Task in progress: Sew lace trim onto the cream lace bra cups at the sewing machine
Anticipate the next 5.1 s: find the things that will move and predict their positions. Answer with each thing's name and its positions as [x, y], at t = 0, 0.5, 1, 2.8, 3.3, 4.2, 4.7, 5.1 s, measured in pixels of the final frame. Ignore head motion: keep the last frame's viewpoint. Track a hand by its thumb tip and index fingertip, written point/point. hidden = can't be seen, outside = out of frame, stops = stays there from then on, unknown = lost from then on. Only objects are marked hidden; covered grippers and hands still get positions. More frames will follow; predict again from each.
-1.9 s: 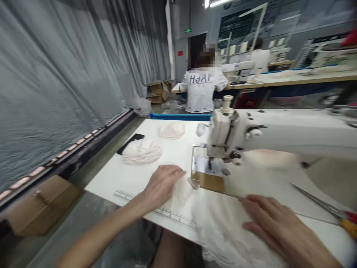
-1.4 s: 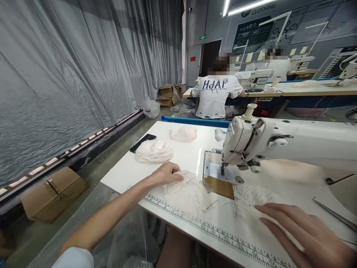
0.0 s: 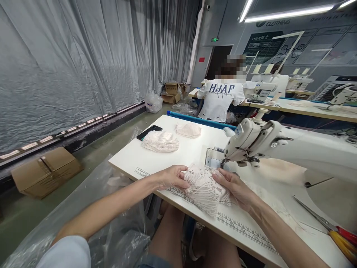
cream lace bra cup: [198, 182] [210, 190] [201, 196] [214, 198] [210, 195] [215, 198] [212, 195] [212, 196]
cream lace bra cup: [205, 189] [264, 207] stops
left hand: [194, 190]/[191, 170] [200, 184]/[202, 193] [195, 211]/[199, 215] [204, 212]/[207, 214] [203, 213]/[203, 214] [207, 212]/[207, 215] [204, 212]/[205, 215] [204, 213]/[208, 212]
right hand: [212, 176]/[209, 176] [218, 199]/[216, 207] [212, 203]/[206, 205] unknown

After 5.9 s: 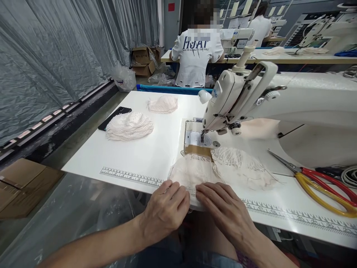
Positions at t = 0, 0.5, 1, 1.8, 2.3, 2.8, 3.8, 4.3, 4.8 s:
cream lace bra cup: [193, 176] [194, 176] [190, 173] [202, 147] [200, 138] [201, 135] [202, 137] [199, 131] [190, 130]
left hand: [186, 198]/[189, 193] [189, 196]/[195, 190] [198, 214]/[196, 191] [200, 184]/[203, 155] [202, 167]/[204, 143] [203, 160]/[204, 141] [191, 142]/[192, 148] [190, 135]/[192, 139] [173, 134]/[173, 142]
right hand: [207, 201]/[196, 195] [208, 200]/[195, 193] [197, 183]/[193, 173] unknown

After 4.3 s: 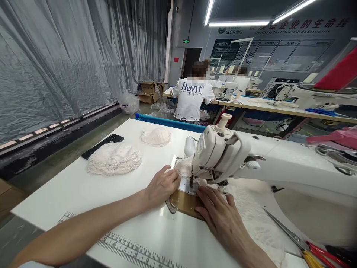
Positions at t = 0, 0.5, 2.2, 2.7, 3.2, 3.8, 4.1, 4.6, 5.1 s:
cream lace bra cup: [187, 175] [177, 173] hidden hidden outside outside outside outside outside
cream lace bra cup: [257, 220] [257, 220] [228, 205] outside outside outside outside outside outside
left hand: [177, 178]/[179, 182] [158, 175]/[157, 185] unknown
right hand: [201, 202]/[196, 191] [192, 215]/[184, 208] [230, 221]/[233, 216] [238, 243]/[217, 217] outside outside outside outside outside

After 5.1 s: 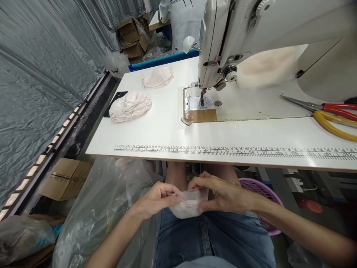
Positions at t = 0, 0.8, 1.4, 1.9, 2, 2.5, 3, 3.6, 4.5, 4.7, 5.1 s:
left hand: [182, 198]/[186, 200] [185, 208]/[185, 207] [187, 215]/[187, 211] [188, 213]/[186, 211] [190, 212]/[187, 211] [191, 211]/[184, 208] [189, 205]/[188, 205] [188, 213]/[189, 209] [188, 219]/[189, 212] [195, 212]/[191, 210] [187, 211]/[183, 209]
right hand: [199, 211]/[189, 194] [197, 212]/[199, 210] [200, 211]/[203, 216] [202, 209]/[203, 215] [203, 214]/[201, 213] [203, 209]/[203, 207] [198, 209]/[198, 209] [200, 214]/[199, 211] [195, 210]/[198, 214] [195, 210]/[195, 214] [206, 208]/[205, 209]

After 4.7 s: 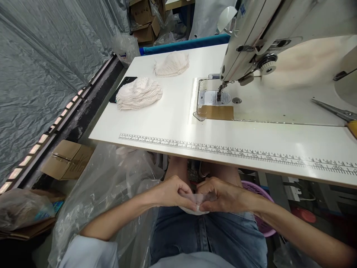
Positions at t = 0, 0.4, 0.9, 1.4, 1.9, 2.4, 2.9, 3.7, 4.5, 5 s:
cream lace bra cup: [195, 204] [196, 202] [197, 203] [196, 203] [196, 201] [195, 201] [195, 201] [187, 180] [220, 132] [214, 137]
cream lace bra cup: [198, 205] [198, 203] [198, 205] [197, 205] [198, 202] [198, 202] [197, 202] [279, 136] [318, 112] [318, 112]
left hand: [200, 211]/[194, 208] [192, 209]/[187, 206] [192, 209]/[184, 206] [191, 210]/[184, 207] [191, 205]/[184, 202] [191, 205]/[183, 202] [191, 203]/[182, 200] [217, 169]/[204, 160] [202, 142]/[205, 146] [210, 150]/[212, 153]
right hand: [200, 209]/[199, 212] [212, 208]/[210, 209] [211, 210]/[208, 209] [211, 209]/[208, 208] [210, 202]/[210, 206] [209, 201]/[208, 205] [207, 193]/[218, 202] [338, 108]/[315, 117] [250, 148]/[232, 149] [226, 140]/[220, 147]

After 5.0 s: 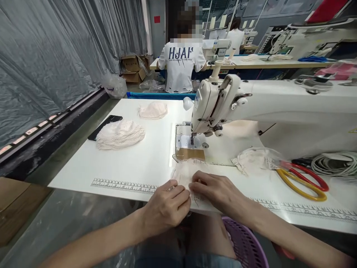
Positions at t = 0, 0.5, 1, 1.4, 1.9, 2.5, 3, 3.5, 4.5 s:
left hand: [188, 199]/[190, 201] [187, 199]/[190, 202] [187, 199]/[190, 202] [187, 201]/[190, 203] [188, 201]/[188, 206] [189, 199]/[188, 201] [194, 196]/[195, 200] stops
right hand: [200, 186]/[196, 193] [205, 185]/[202, 194] [203, 184]/[201, 190] [201, 193]/[201, 204] [198, 195]/[200, 206] [216, 215]/[213, 216] [201, 199]/[197, 199] [208, 205]/[209, 212] [206, 208]/[206, 219]

